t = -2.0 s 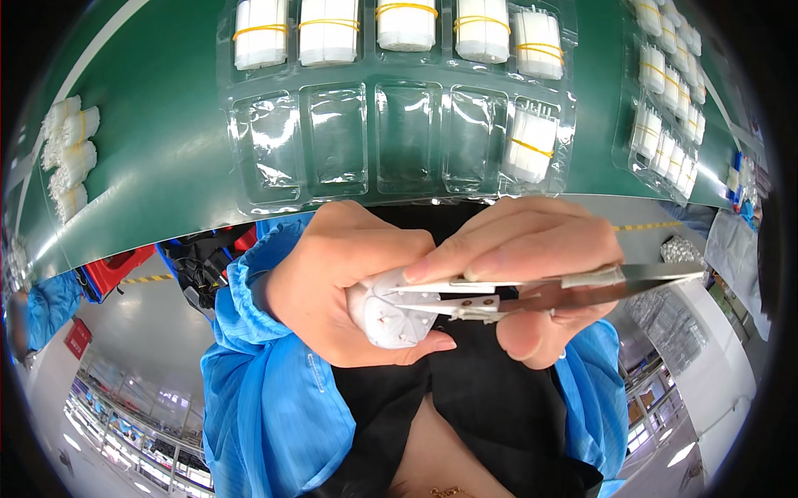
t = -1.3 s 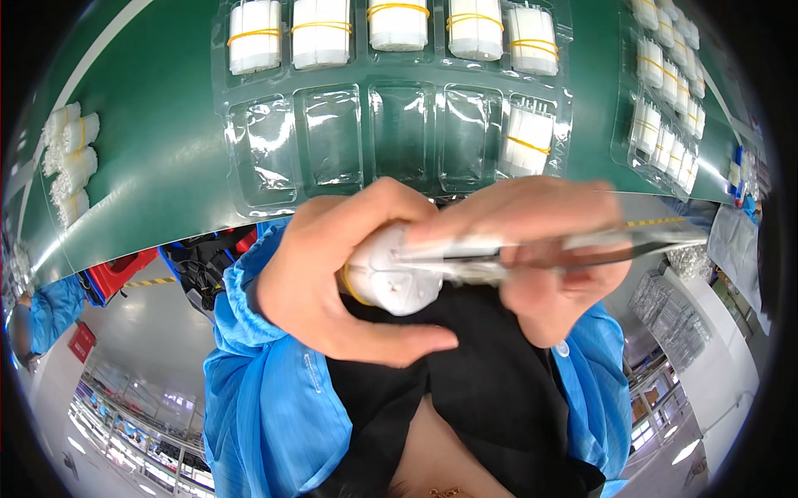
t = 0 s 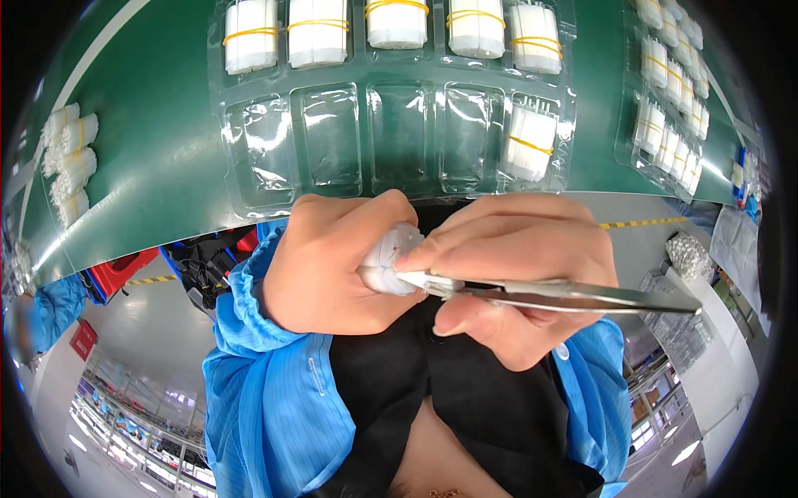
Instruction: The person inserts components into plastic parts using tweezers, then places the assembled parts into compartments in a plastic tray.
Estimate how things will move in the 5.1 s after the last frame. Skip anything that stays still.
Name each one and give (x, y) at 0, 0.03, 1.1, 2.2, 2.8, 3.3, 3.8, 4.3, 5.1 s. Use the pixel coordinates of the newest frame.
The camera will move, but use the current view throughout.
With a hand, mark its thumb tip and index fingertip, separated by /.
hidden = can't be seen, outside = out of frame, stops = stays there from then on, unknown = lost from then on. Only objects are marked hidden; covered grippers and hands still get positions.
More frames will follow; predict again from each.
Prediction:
metal tweezers with white tips: (549, 295) (549, 296) (550, 291) (542, 285) (551, 260) (549, 268) (557, 295) (559, 302) (557, 275)
rubber-banded bundle of white plastic parts: (391, 260) (392, 261) (397, 303) (399, 283) (395, 265) (385, 268) (394, 298) (400, 319) (392, 289)
left hand: (424, 280)/(411, 239) (425, 281)/(412, 240) (442, 354)/(424, 293) (460, 350)/(434, 271) (445, 311)/(421, 232) (437, 291)/(414, 241) (440, 339)/(429, 287) (434, 375)/(429, 315) (431, 342)/(429, 281)
right hand: (447, 324)/(444, 261) (440, 314)/(435, 261) (487, 364)/(484, 264) (505, 372)/(497, 261) (535, 354)/(496, 232) (523, 359)/(494, 249) (486, 372)/(490, 265) (509, 378)/(495, 282) (497, 342)/(493, 245)

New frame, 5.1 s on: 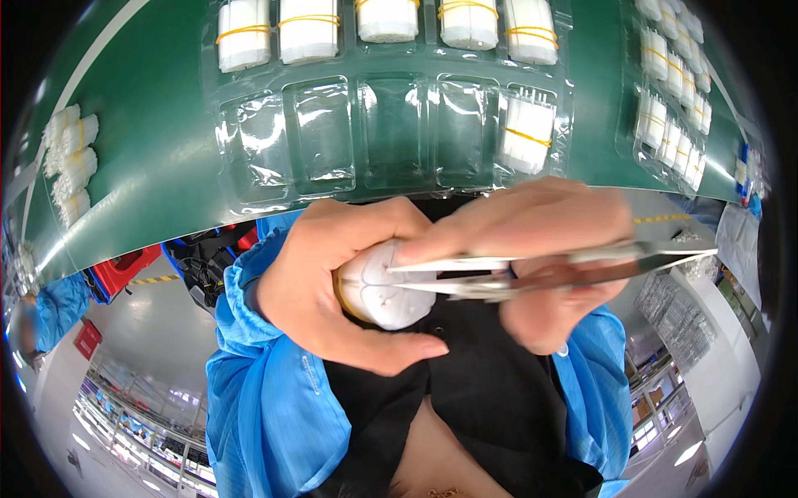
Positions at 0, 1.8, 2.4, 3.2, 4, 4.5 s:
metal tweezers with white tips: (555, 269) (576, 289) (663, 210) (684, 190) (542, 238) (483, 175)
rubber-banded bundle of white plastic parts: (387, 284) (400, 284) (437, 248) (474, 125) stops
left hand: (426, 339)/(424, 276) (439, 331)/(421, 278) (466, 293)/(472, 211) (101, 136)/(56, 138) (97, 182)/(68, 204) (102, 171)/(77, 193)
right hand: (490, 339)/(487, 236) (450, 339)/(462, 261) (695, 251)/(629, 168) (616, 193)/(583, 151) (472, 196)/(460, 178) (418, 157)/(408, 143)

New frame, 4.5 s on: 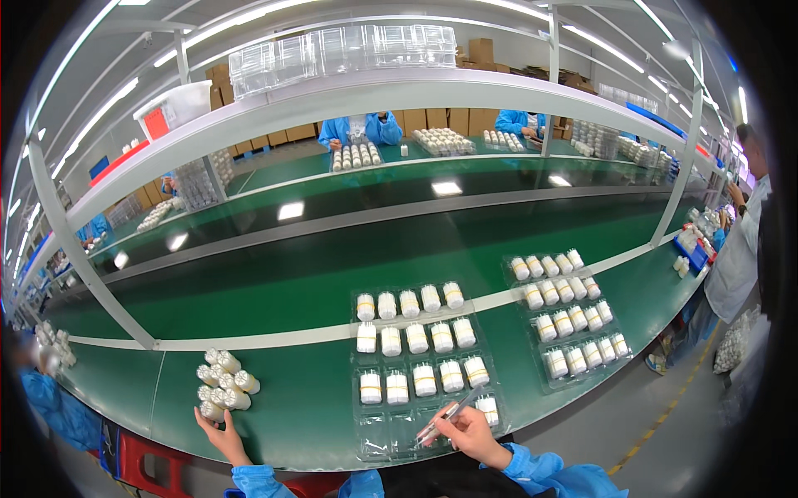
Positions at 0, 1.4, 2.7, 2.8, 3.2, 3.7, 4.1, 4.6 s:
metal tweezers with white tips: (451, 415) (523, 388) (503, 375) stops
rubber-banded bundle of white plastic parts: (212, 411) (299, 443) (301, 410) (299, 415) (300, 416) (303, 416) stops
left hand: (224, 412)/(195, 406) (310, 444)/(285, 429) (314, 418)/(296, 404) (314, 423)/(296, 408) stops
right hand: (437, 425)/(433, 423) (502, 397)/(503, 402) (652, 363)/(668, 141) (671, 386)/(715, 154) unknown

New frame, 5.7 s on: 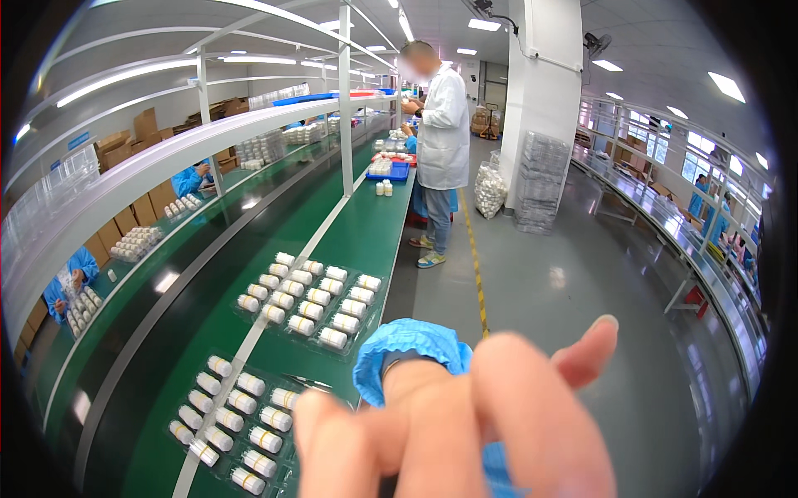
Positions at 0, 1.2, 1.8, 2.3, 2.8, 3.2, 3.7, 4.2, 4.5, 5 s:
right hand: (616, 309)/outside (596, 125)/(441, 67) (595, 196)/(521, 41) (522, 249)/(573, 76) (439, 466)/(600, 202) (585, 277)/(552, 191) (475, 397)/(476, 151) (461, 318)/(462, 137) (453, 247)/(438, 135) (451, 290)/(430, 218)

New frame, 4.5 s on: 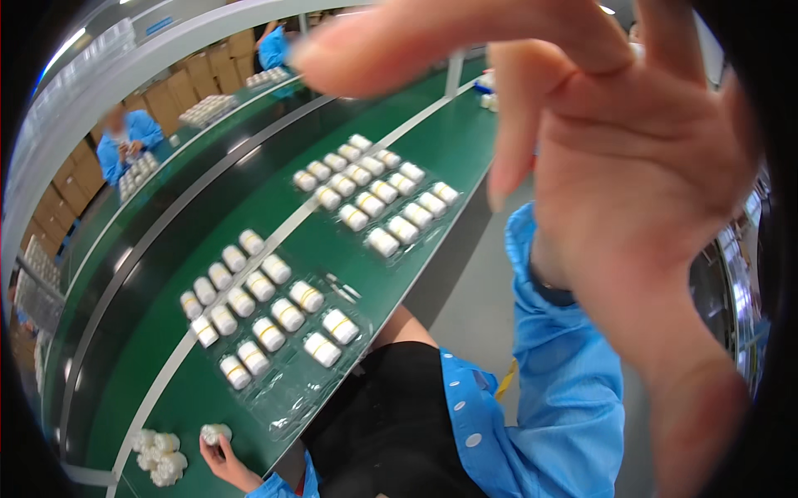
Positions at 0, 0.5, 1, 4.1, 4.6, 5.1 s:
right hand: (619, 195)/outside (577, 307)/(576, 100) (367, 295)/(360, 294) (345, 300)/(346, 299) stops

